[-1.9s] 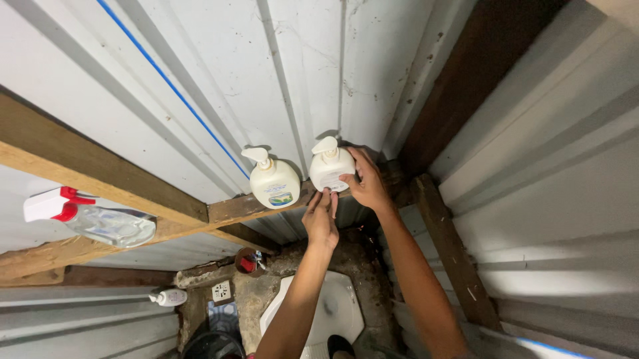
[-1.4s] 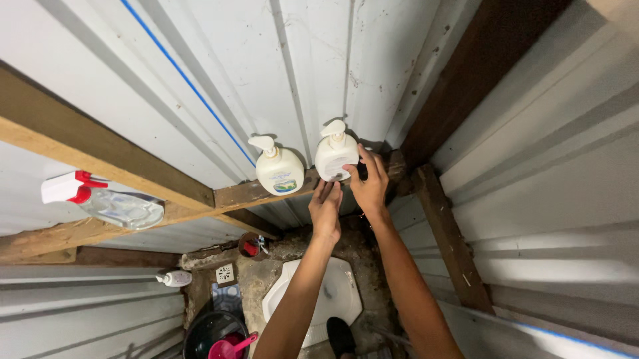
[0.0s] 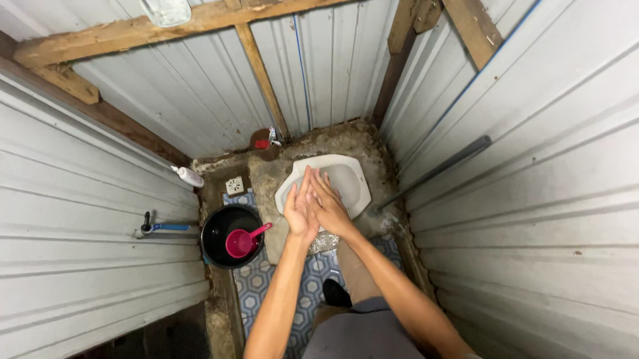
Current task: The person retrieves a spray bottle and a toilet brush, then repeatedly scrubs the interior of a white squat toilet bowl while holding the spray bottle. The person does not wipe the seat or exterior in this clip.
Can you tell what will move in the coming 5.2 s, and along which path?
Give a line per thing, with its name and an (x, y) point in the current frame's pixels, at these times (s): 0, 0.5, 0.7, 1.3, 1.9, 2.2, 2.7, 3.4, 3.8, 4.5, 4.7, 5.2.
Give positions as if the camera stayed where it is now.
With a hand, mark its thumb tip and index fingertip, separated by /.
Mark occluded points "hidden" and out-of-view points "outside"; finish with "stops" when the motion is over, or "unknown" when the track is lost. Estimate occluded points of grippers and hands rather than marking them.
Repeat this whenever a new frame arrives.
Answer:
grey long-handled toilet brush: (434, 172) (434, 172) (434, 172) (441, 167) (415, 169) (359, 174) (288, 193) (229, 122) (204, 90) (202, 6) (205, 3) (216, 19)
clear spray bottle with white and red trigger: (166, 10) (166, 10) (166, 10) (166, 10) (166, 10) (166, 10) (166, 10) (166, 10) (166, 10) outside outside outside
left hand: (293, 186)/(312, 169) (307, 215)/(322, 199) (322, 220)/(333, 210) (368, 200)/(375, 192) (332, 230)/(338, 221) (282, 240)/(291, 231) (227, 221)/(235, 212) (141, 118)/(141, 111) (94, 38)/(88, 29) outside outside outside
right hand: (310, 197)/(314, 174) (367, 219)/(369, 215) (400, 216)/(401, 216) (437, 155)/(441, 159) (420, 159)/(428, 159) (375, 160)/(376, 172) (311, 181)/(319, 196) (252, 108)/(259, 119) (230, 79)/(239, 90) (225, 10)/(237, 16) (225, 8)/(235, 11) (241, 21)/(253, 27)

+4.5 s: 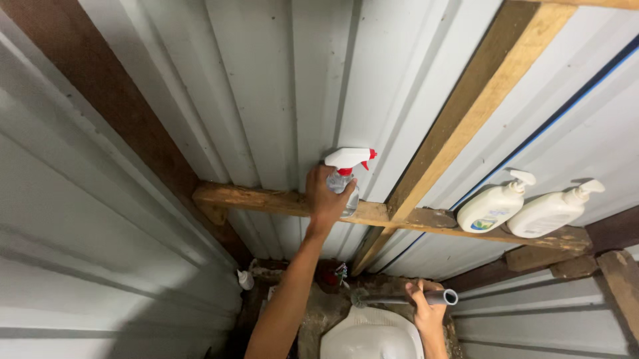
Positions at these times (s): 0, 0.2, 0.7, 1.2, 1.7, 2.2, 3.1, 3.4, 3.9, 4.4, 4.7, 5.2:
grey long-handled toilet brush: (402, 298) (404, 293) (412, 322) outside outside outside outside outside outside outside outside outside
clear spray bottle with white and red trigger: (343, 182) (340, 188) (342, 199) (319, 297) outside outside outside outside outside outside outside outside
left hand: (354, 181)/(333, 169) (350, 186)/(331, 168) (362, 198)/(361, 189) (334, 294)/(327, 284) outside outside outside outside outside outside outside outside
right hand: (409, 285)/(421, 300) (408, 279)/(418, 288) (424, 309)/(436, 327) outside outside outside outside outside outside outside outside outside

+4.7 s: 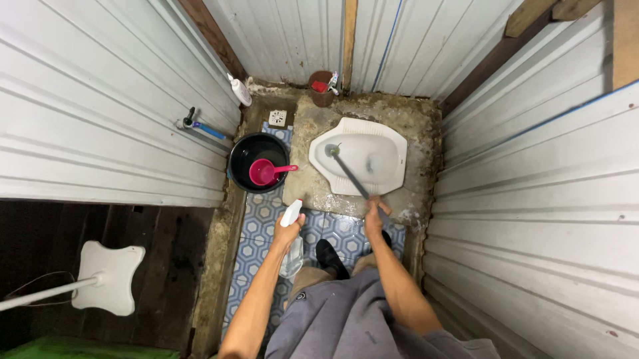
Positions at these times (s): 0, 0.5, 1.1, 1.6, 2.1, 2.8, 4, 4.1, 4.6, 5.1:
grey long-handled toilet brush: (357, 184) (358, 182) (362, 178) (354, 163) (364, 167) (365, 161) (370, 187) (369, 188) (372, 175) (372, 193)
clear spray bottle with white and red trigger: (292, 239) (297, 237) (312, 235) (313, 238) (312, 235) (310, 241) (309, 235) (309, 233) (303, 227) (304, 227)
left hand: (303, 215)/(301, 215) (307, 211)/(305, 209) (317, 209)/(315, 203) (320, 211)/(318, 209) (320, 210)/(318, 209) (314, 214)/(314, 210) (321, 209)/(320, 209) (321, 208)/(320, 206) (315, 204)/(312, 205) (317, 204)/(315, 202)
right hand: (372, 198)/(368, 200) (365, 193)/(369, 203) (367, 190)/(375, 195) (351, 164)/(359, 169) (351, 165)/(365, 173) (375, 161)/(375, 168) (382, 198)/(387, 205) (382, 201)/(386, 207) (385, 198)/(388, 209) (383, 211)/(388, 218)

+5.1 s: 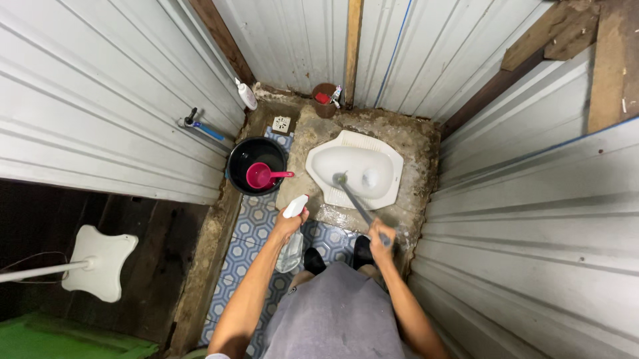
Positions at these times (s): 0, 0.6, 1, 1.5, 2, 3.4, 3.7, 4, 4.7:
grey long-handled toilet brush: (361, 209) (368, 197) (367, 198) (375, 203) (376, 218) (358, 203) (352, 207) (341, 214) (344, 209)
clear spray bottle with white and red trigger: (292, 235) (294, 235) (294, 234) (293, 234) (295, 232) (294, 257) (284, 251) (275, 248) (265, 253)
left hand: (307, 213)/(306, 212) (311, 212)/(308, 212) (310, 211)/(309, 205) (310, 211)/(309, 210) (311, 212)/(310, 210) (304, 231)/(302, 225) (297, 227)/(297, 228) (292, 228)/(290, 225) (283, 235)/(283, 229)
right hand: (370, 228)/(375, 236) (372, 218)/(378, 227) (374, 221)/(379, 229) (383, 223)/(384, 228) (379, 237)/(381, 244) (376, 218)/(376, 222) (372, 219)/(372, 221) (358, 233)/(357, 237) (357, 230)/(355, 235)

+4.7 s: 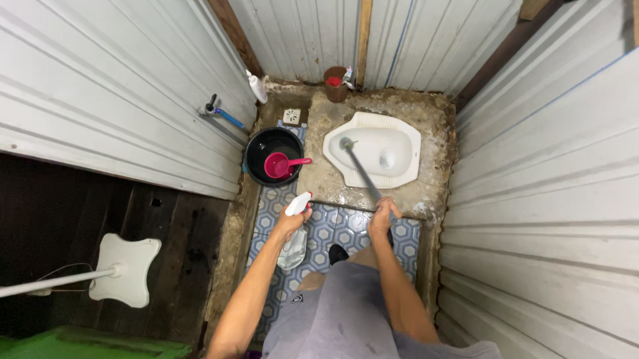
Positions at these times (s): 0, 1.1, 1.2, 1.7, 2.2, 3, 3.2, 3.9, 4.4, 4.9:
grey long-handled toilet brush: (368, 182) (376, 191) (378, 180) (380, 180) (394, 180) (406, 177) (408, 194) (406, 169) (393, 179) (395, 184)
clear spray bottle with white and red trigger: (295, 231) (296, 229) (297, 229) (299, 226) (317, 219) (331, 214) (330, 214) (327, 217) (323, 223) (323, 223)
left hand: (310, 212)/(310, 207) (313, 210)/(311, 208) (315, 210)/(312, 205) (315, 210)/(314, 200) (332, 197)/(330, 193) (343, 190)/(340, 186) (343, 193)/(339, 194) (341, 196)/(338, 195) (333, 197)/(330, 194) (332, 199)/(333, 192)
right hand: (384, 201)/(382, 206) (392, 203)/(389, 214) (396, 189)/(391, 198) (389, 197)/(390, 207) (405, 198)/(408, 207) (411, 202)/(418, 209) (411, 210)/(419, 217) (418, 190)/(423, 197) (417, 197)/(419, 198) (419, 196)/(423, 199)

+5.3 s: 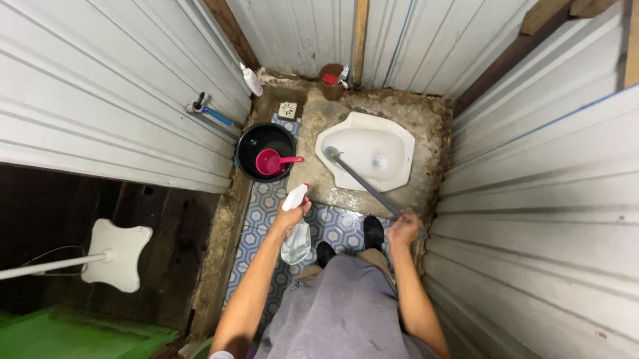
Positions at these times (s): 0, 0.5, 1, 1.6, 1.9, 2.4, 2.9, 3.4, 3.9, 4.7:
grey long-handled toilet brush: (375, 192) (372, 191) (380, 187) (374, 177) (366, 180) (370, 179) (371, 183) (374, 179) (379, 174) (373, 179)
clear spray bottle with white and red trigger: (296, 225) (285, 230) (290, 225) (306, 217) (308, 223) (305, 223) (302, 228) (307, 226) (306, 225) (295, 222)
left hand: (309, 204)/(307, 201) (304, 207)/(302, 205) (305, 204)/(304, 200) (317, 198)/(315, 194) (318, 201)/(316, 199) (316, 201)/(314, 199) (315, 206)/(311, 201) (321, 210)/(318, 199) (318, 207)/(315, 198) (310, 203)/(307, 196)
right hand: (412, 211)/(412, 213) (411, 207)/(413, 212) (403, 195)/(399, 200) (381, 204)/(390, 208) (373, 208)/(382, 211) (377, 205)/(386, 209) (377, 205)/(389, 207) (375, 206)/(386, 209) (386, 197)/(394, 203) (377, 197)/(383, 204)

